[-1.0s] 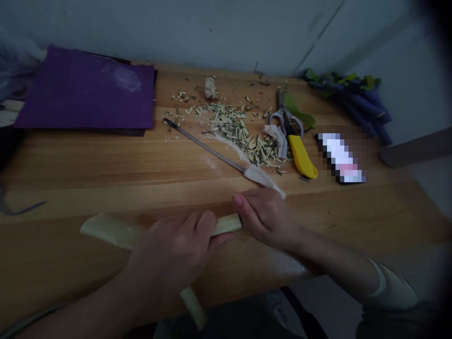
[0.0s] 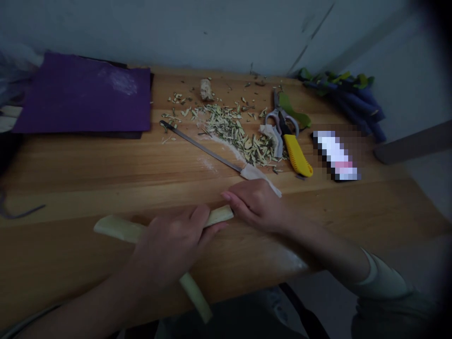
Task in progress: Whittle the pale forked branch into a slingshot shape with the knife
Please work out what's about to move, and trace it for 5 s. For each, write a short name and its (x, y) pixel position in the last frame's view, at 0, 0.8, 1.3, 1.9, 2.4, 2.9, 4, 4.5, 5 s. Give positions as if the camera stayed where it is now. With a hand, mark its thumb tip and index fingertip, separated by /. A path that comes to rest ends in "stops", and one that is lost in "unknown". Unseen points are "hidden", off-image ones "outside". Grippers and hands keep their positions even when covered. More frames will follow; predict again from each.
pale forked branch: (164, 241) (164, 247) (162, 231) (158, 224) (154, 222) (153, 223) (184, 222) (169, 219) (170, 220)
hacksaw blade with white wrapped handle: (220, 159) (220, 159) (220, 159) (220, 156) (195, 167) (193, 170) (212, 169) (195, 160) (196, 158)
left hand: (217, 225)/(201, 225) (221, 228)/(203, 224) (204, 206)/(189, 214) (194, 195)/(182, 207) (188, 191)/(180, 201) (189, 189)/(180, 202) (219, 200)/(204, 203) (202, 189)/(191, 193) (203, 188)/(194, 193)
right hand: (225, 198)/(236, 213) (225, 200)/(232, 213) (250, 169)/(248, 168) (255, 181)/(254, 181) (245, 211)/(242, 207) (243, 213)/(234, 206) (249, 211)/(242, 210) (234, 191)/(228, 190) (235, 193)/(231, 197)

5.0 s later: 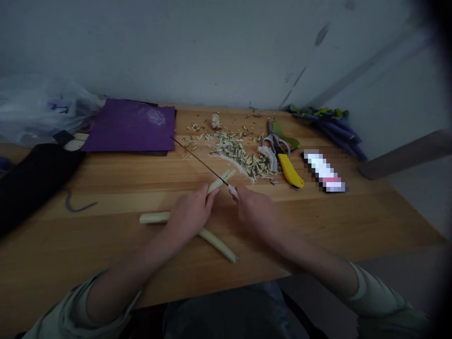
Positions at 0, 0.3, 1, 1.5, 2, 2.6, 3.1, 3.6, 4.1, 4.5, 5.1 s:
pale forked branch: (189, 217) (184, 216) (190, 215) (181, 209) (182, 208) (183, 209) (185, 209) (185, 209) (186, 209) (179, 206) (181, 210)
hacksaw blade with white wrapped handle: (210, 169) (217, 177) (226, 185) (228, 191) (218, 179) (238, 198) (220, 181) (221, 181) (224, 186) (221, 187) (227, 194)
left hand: (216, 192)/(207, 198) (214, 189)/(206, 198) (222, 196)/(210, 202) (212, 186)/(201, 195) (211, 185)/(199, 192) (211, 184)/(200, 192) (212, 186)/(201, 194) (214, 187)/(201, 194) (213, 186)/(200, 194) (206, 180)/(195, 189) (209, 186)/(198, 195)
right hand: (240, 197)/(237, 201) (249, 211)/(243, 213) (249, 212)/(243, 214) (264, 230)/(255, 228) (260, 221)/(251, 220) (273, 229)/(262, 224) (258, 217)/(250, 214) (259, 217)/(251, 215) (261, 220)/(253, 218) (272, 227)/(261, 223) (267, 229)/(256, 223)

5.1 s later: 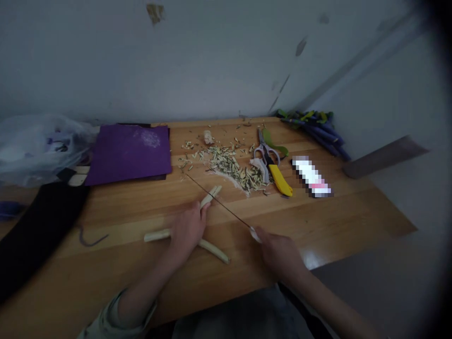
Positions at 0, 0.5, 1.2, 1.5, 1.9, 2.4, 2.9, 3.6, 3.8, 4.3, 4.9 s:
pale forked branch: (186, 231) (187, 228) (193, 230) (191, 229) (191, 229) (194, 230) (187, 231) (192, 237) (192, 238) (192, 242) (195, 246)
hacksaw blade with white wrapped handle: (226, 208) (238, 217) (217, 197) (243, 222) (224, 204) (218, 197) (231, 160) (246, 189) stops
left hand: (209, 206)/(199, 213) (209, 205)/(199, 211) (214, 208)/(205, 213) (213, 207)/(204, 212) (213, 206)/(204, 211) (216, 210)/(206, 214) (211, 210)/(204, 213) (221, 222)/(215, 224) (222, 226)/(215, 226) (225, 231)/(214, 234) (228, 236)/(217, 237)
right hand: (264, 239)/(254, 233) (278, 244)/(262, 237) (254, 230)/(245, 229) (281, 255)/(267, 248) (261, 238)/(250, 234) (247, 222)/(240, 223) (262, 198)/(261, 205) (240, 201)/(238, 202) (226, 205)/(240, 216) (229, 206)/(242, 218) (233, 208)/(240, 222)

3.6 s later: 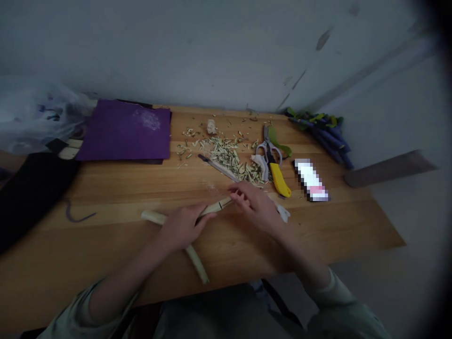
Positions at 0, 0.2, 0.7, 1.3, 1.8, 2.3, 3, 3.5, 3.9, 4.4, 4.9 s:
pale forked branch: (182, 226) (182, 226) (181, 231) (184, 235) (189, 235) (188, 234) (192, 236) (184, 232) (164, 234) (185, 255) (179, 252)
short pale branch offcut: hidden hidden hidden hidden (238, 214) hidden hidden (239, 215) (244, 219) (253, 226) (245, 213)
left hand: (213, 214)/(207, 216) (214, 219)/(207, 218) (216, 224)/(205, 226) (219, 229)/(207, 229) (221, 232)/(212, 232) (220, 230)/(209, 233) (224, 232)/(214, 235) (220, 237)/(208, 233) (211, 240)/(201, 232) (222, 242)/(210, 247) (215, 227)/(203, 243)
right hand: (235, 195)/(233, 196) (221, 198)/(234, 211) (224, 199)/(235, 213) (228, 202)/(233, 217) (231, 199)/(230, 218) (228, 208)/(236, 221) (239, 212)/(235, 224) (234, 201)/(229, 224) (217, 216)/(228, 233) (257, 204)/(235, 227) (238, 226)/(229, 213)

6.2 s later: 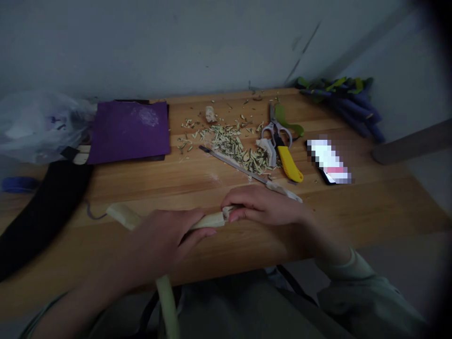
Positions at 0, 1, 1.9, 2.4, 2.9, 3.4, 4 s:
pale forked branch: (160, 234) (173, 224) (157, 204) (171, 208) (169, 211) (178, 203) (182, 206)
hacksaw blade with white wrapped handle: (249, 173) (249, 173) (249, 173) (249, 173) (247, 175) (252, 177) (243, 195)
short pale branch offcut: (229, 212) (234, 190) (205, 149) (193, 132) stops
left hand: (209, 234)/(197, 233) (206, 208)/(198, 214) (183, 183)/(178, 192) (203, 201)/(199, 189) (205, 199)/(197, 200) (207, 190)/(202, 194) (208, 189)/(203, 189)
right hand: (230, 220)/(227, 220) (229, 193)/(227, 191) (212, 138)/(210, 134) (231, 191)/(226, 188) (280, 200)/(278, 198) (278, 206)/(277, 205) (280, 231)/(268, 220)

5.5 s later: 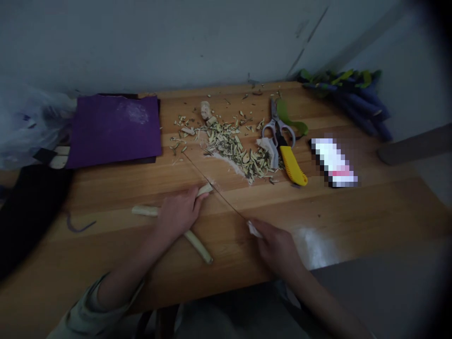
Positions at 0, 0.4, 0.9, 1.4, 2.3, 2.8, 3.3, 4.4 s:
pale forked branch: (177, 214) (176, 213) (173, 214) (161, 233) (173, 216) (174, 219) hidden (180, 222)
hacksaw blade with white wrapped handle: (225, 198) (240, 218) (257, 198) (234, 203) (232, 204) (225, 205) (249, 191) (231, 210)
left hand: (206, 196)/(196, 197) (206, 196)/(196, 198) (202, 199)/(196, 199) (193, 183)/(190, 205) (198, 174)/(198, 191) (197, 173)/(196, 193) unknown
right hand: (274, 247)/(255, 232) (274, 248)/(258, 239) (290, 243)/(281, 231) (284, 263)/(268, 244) (268, 251)/(254, 235) (271, 249)/(256, 232) (278, 240)/(269, 222) (268, 250)/(256, 236)

